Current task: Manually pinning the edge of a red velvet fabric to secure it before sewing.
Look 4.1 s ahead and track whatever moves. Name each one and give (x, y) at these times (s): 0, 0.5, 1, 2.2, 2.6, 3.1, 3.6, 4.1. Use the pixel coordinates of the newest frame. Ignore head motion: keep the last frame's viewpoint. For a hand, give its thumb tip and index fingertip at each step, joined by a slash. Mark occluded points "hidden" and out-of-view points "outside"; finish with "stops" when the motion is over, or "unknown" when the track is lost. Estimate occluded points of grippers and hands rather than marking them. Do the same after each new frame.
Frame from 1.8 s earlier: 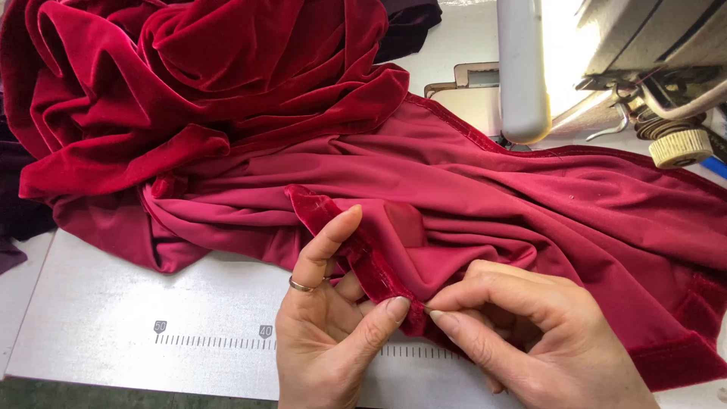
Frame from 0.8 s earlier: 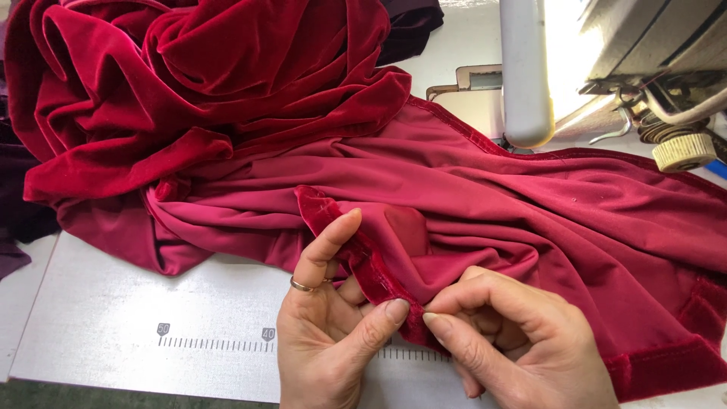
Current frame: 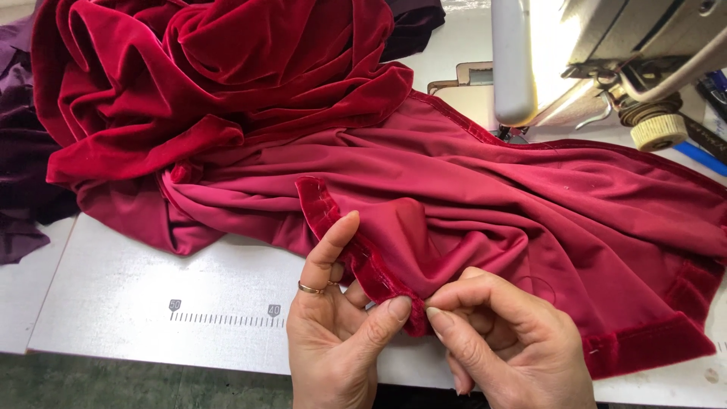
sewing needle with thread: (424, 302) hidden hidden (452, 339) (452, 336) (453, 340) hidden hidden
left hand: (408, 303)/(350, 219) (421, 319)/(348, 235) (437, 329)/(353, 251) (417, 331)/(354, 259) (422, 332)/(355, 262) (419, 332)/(365, 254) (425, 333)/(360, 261) (421, 331)/(370, 251)
right hand: (432, 320)/(430, 316) (448, 335)/(456, 334) (456, 336)/(465, 344) (460, 349)/(479, 364) (463, 348)/(482, 366) (465, 349)/(487, 361) stops

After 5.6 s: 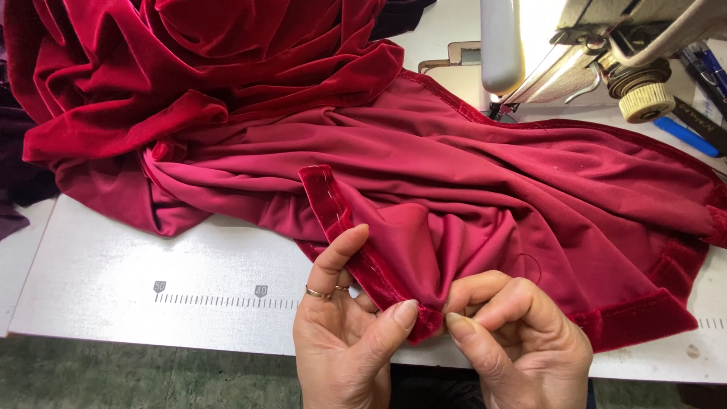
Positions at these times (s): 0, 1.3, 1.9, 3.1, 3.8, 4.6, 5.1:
left hand: (414, 308)/(361, 231) (415, 322)/(371, 232) (414, 317)/(371, 229) (411, 322)/(370, 233) (410, 310)/(366, 238) (416, 316)/(365, 244) (418, 311)/(364, 246)
right hand: (452, 323)/(477, 335) (463, 329)/(486, 334) (465, 325)/(498, 340) (462, 330)/(492, 340) (458, 330)/(483, 339) (454, 326)/(475, 334) (443, 335)/(463, 330)

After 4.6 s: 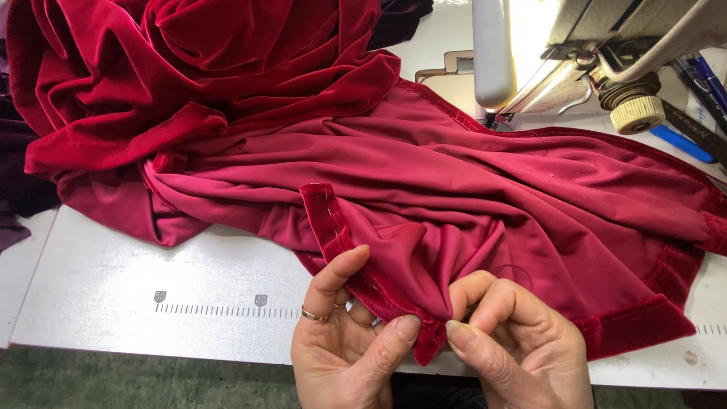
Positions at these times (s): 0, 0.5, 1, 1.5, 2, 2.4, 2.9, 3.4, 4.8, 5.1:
left hand: (414, 326)/(363, 254) (416, 321)/(363, 256) (397, 305)/(354, 254) (403, 307)/(352, 252) (382, 309)/(328, 260) (369, 315)/(320, 262) (377, 314)/(333, 259) (377, 315)/(335, 257) stops
right hand: (452, 335)/(473, 343) (441, 345)/(461, 339) (438, 327)/(457, 329) (441, 332)/(463, 335) (419, 332)/(443, 345) (416, 341)/(431, 348) (421, 336)/(438, 343) (425, 337)/(443, 341) stops

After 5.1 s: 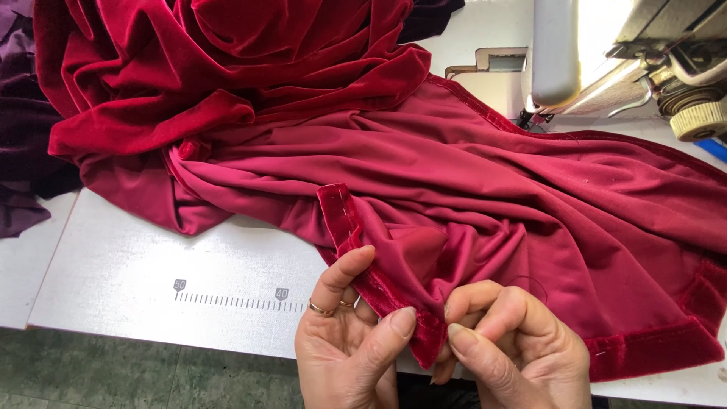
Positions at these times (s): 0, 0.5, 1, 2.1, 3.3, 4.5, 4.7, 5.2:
left hand: (410, 317)/(367, 253) (417, 320)/(374, 255) (417, 329)/(380, 251) (428, 335)/(393, 253) (425, 338)/(390, 259) (430, 336)/(385, 267) (431, 334)/(384, 266) (430, 330)/(404, 243)
right hand: (457, 339)/(478, 351) (455, 338)/(477, 348) (465, 341)/(491, 348) (475, 345)/(508, 353) (479, 345)/(508, 356) (463, 344)/(484, 353) (464, 342)/(484, 354) (474, 360)/(477, 344)

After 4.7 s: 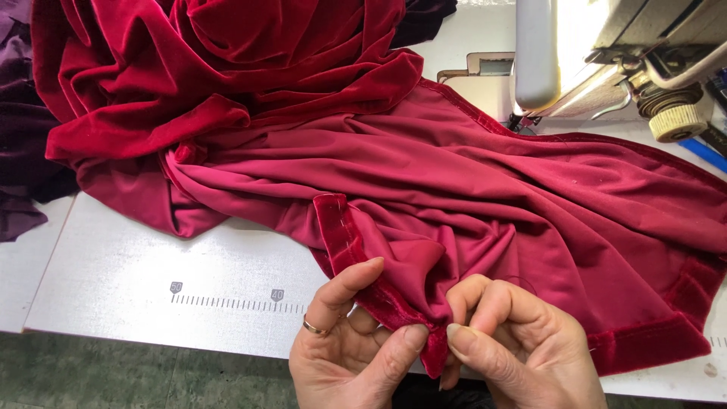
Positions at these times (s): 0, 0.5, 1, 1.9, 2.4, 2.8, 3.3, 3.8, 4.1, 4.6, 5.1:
red velvet fabric: (394, 169) (396, 169) (402, 173) (398, 180) (389, 176) (384, 178) (384, 179) (383, 181) (383, 179) stops
sewing needle with thread: hidden hidden hidden hidden (484, 236) (411, 253) (527, 174) (404, 235) (432, 215) (518, 171) hidden
left hand: (423, 331)/(377, 266) (420, 327)/(395, 243) (439, 333)/(424, 243) (437, 337)/(419, 244) (369, 302)/(351, 214) (367, 308)/(346, 221) (359, 301)/(333, 216) (359, 306)/(329, 220) (355, 300)/(326, 218) (350, 294)/(317, 216) (350, 292)/(343, 243)
right hand: (455, 339)/(474, 350) (463, 356)/(467, 341) (476, 367)/(489, 348) (470, 280)/(475, 294) (533, 251)/(493, 234) (393, 303)/(386, 279) (498, 203)/(505, 222) (393, 283)/(382, 260) (411, 252)/(411, 249) (487, 195)/(491, 209) (433, 341)/(435, 340)

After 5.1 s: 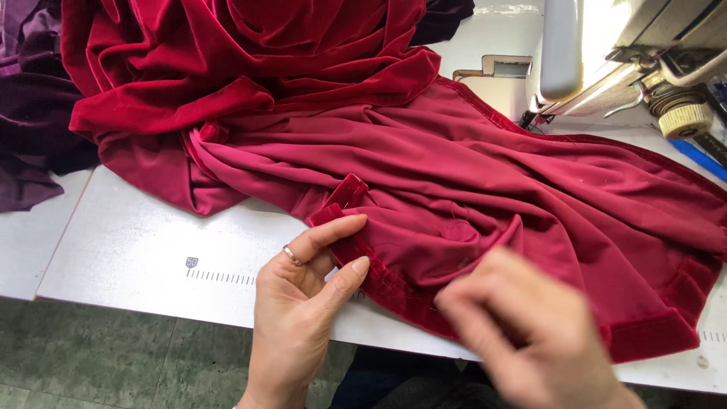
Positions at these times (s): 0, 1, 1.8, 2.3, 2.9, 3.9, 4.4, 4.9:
red velvet fabric: (406, 156) (416, 155) (424, 155) (425, 154) (437, 148) stops
sewing needle with thread: hidden hidden (522, 236) (520, 252) (488, 247) (484, 249) stops
left hand: (366, 263)/(360, 218) (438, 252)/(434, 209) (420, 248)/(421, 209) (446, 255)/(427, 209) (456, 252)/(423, 208) (454, 254)/(421, 204) stops
right hand: (444, 306)/(446, 307) (597, 279)/(557, 263) (514, 267)/(483, 229) (514, 268)/(514, 206) (497, 261)/(495, 251) (494, 264)/(491, 250) (496, 265)/(493, 256) (496, 267)/(490, 257)

